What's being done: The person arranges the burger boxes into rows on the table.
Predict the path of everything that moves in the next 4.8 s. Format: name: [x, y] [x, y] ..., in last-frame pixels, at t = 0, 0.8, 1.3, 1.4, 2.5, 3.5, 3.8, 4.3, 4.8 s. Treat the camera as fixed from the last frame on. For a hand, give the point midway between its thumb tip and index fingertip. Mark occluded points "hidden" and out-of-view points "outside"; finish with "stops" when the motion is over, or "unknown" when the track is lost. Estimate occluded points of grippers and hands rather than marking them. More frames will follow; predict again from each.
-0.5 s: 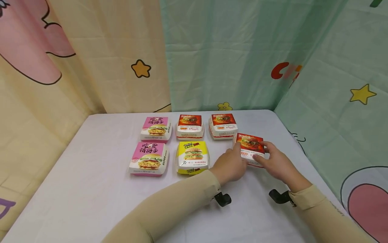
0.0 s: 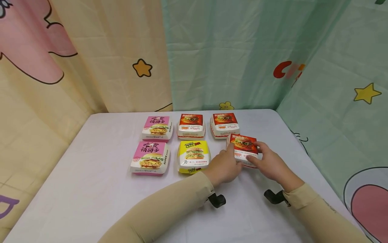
left hand: [237, 155] [233, 157] [233, 159] [233, 159] [233, 146] stops
right hand: [250, 151] [245, 150] [244, 149] stops

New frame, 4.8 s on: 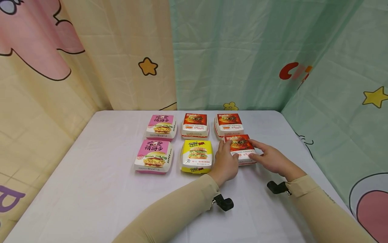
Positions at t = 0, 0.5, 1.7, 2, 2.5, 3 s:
left hand: [235, 148] [235, 148] [237, 148] [238, 148] [242, 152] [220, 158]

